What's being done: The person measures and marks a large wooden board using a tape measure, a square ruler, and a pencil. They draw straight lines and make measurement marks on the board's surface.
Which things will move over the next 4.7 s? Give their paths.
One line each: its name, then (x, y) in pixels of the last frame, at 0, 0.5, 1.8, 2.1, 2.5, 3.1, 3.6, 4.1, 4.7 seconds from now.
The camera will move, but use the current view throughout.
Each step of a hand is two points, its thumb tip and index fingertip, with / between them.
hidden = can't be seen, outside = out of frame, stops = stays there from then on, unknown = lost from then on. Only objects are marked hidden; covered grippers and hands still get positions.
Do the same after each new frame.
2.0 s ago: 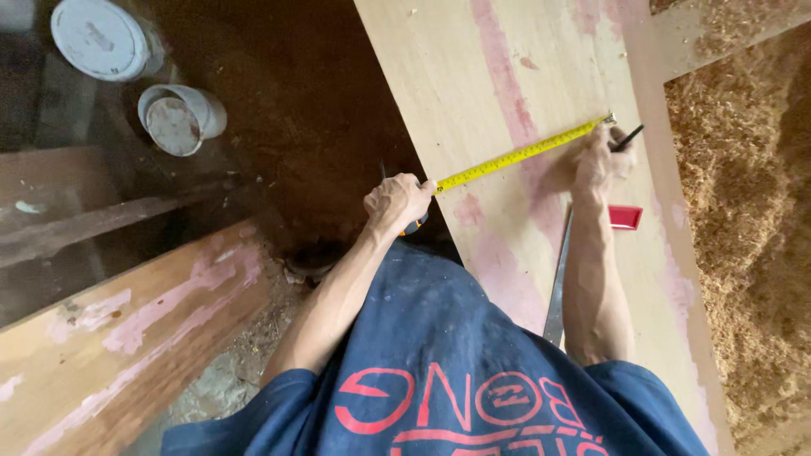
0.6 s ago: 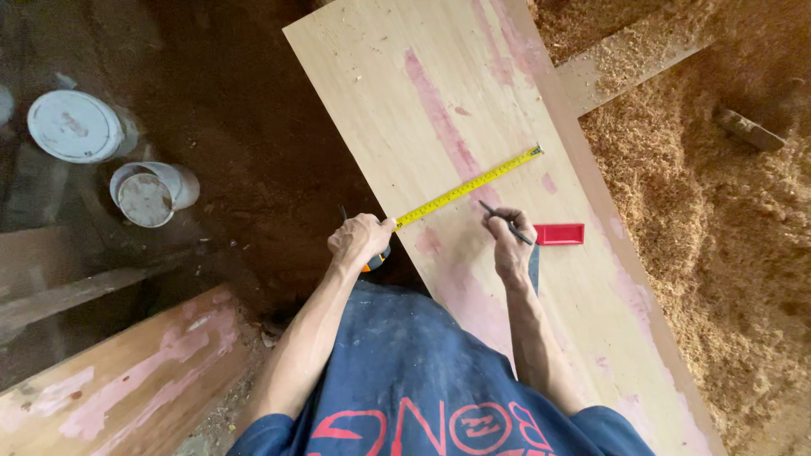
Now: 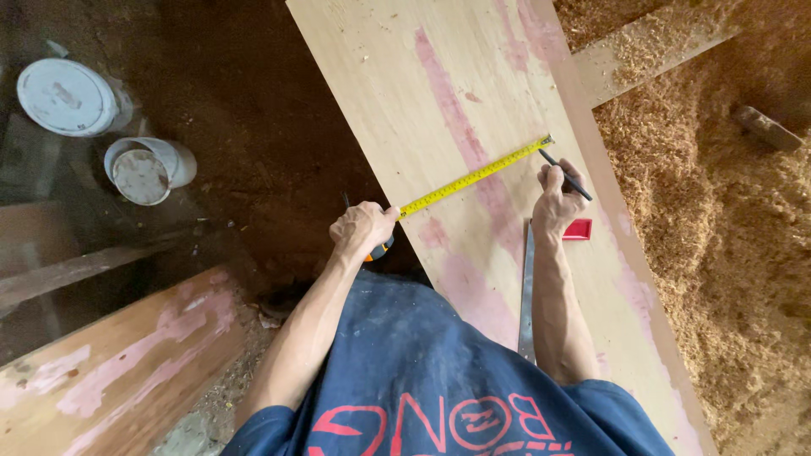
orange and black tape measure: (379, 246) (379, 247) (378, 248) (379, 248) (380, 246) (380, 243) (382, 241) (389, 251) (450, 292)
black pencil: (565, 175) (563, 172) (548, 179) (547, 181) (527, 183) (508, 195) (476, 212) (498, 227) (536, 270)
left hand: (396, 208)/(381, 223) (396, 208)/(382, 223) (396, 209)/(382, 224) (398, 209)/(380, 225) (397, 208)/(381, 227) (396, 205)/(378, 222) (397, 204)/(380, 220) (419, 221)/(389, 220) (479, 272)/(453, 277)
right hand: (558, 168)/(562, 161) (555, 166)/(560, 159) (539, 174)/(543, 168) (538, 176)/(542, 169) (517, 180)/(521, 173) (498, 193)/(501, 185) (466, 211)/(467, 203) (490, 222)/(488, 219) (526, 265)/(517, 255)

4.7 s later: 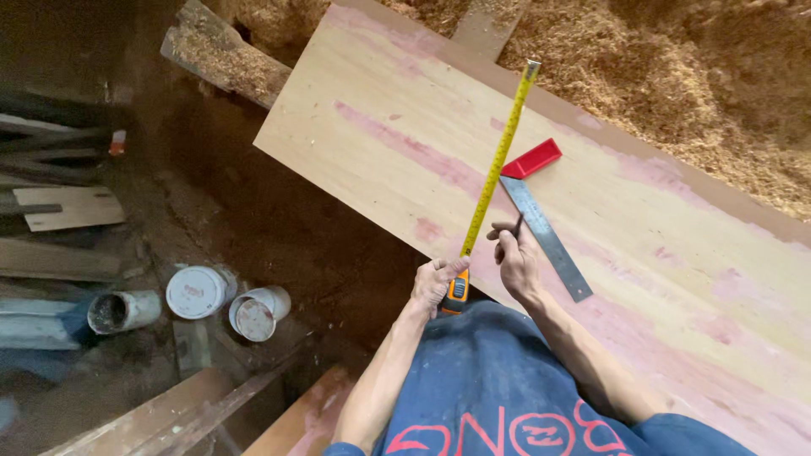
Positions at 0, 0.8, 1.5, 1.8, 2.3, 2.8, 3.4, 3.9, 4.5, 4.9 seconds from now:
orange and black tape measure: (456, 290) (429, 267) (350, 252) (339, 249) (335, 251) (334, 262) (336, 270) (339, 270) (373, 222) (457, 176)
black pencil: (517, 231) (527, 201) (485, 131) (477, 129) (481, 130) (482, 132) (480, 134) (481, 134) (477, 164) (528, 175)
left hand: (467, 260)/(455, 276) (455, 245)/(449, 255) (394, 241)/(393, 256) (391, 241)/(390, 257) (391, 241)/(391, 258) (392, 245)/(392, 260) (393, 246)/(396, 260) (396, 247)/(397, 262) (427, 212)/(409, 226) (474, 177)/(446, 186)
right hand: (504, 232)/(495, 229) (516, 188)/(512, 199) (486, 118)/(486, 125) (483, 118)/(482, 124) (488, 117)/(491, 126) (490, 117)/(493, 124) (490, 114)/(493, 121) (492, 116)/(495, 123) (482, 155)/(479, 165) (512, 176)/(526, 171)

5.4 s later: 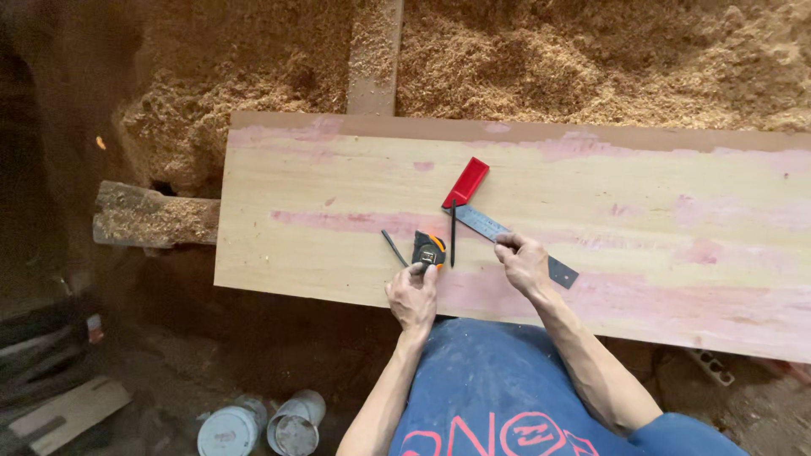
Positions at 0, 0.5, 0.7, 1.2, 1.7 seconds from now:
orange and black tape measure: (428, 251) (424, 293) (424, 293) (424, 293) hidden
left hand: (434, 266)/(421, 266) (495, 261)/(516, 263) (518, 274)/(526, 260) (514, 266)/(561, 265) (533, 285)/(559, 276)
right hand: (499, 246)/(499, 238) (518, 252)/(493, 257) (522, 246)/(517, 239) (539, 288)/(541, 250) (494, 353)/(486, 318)

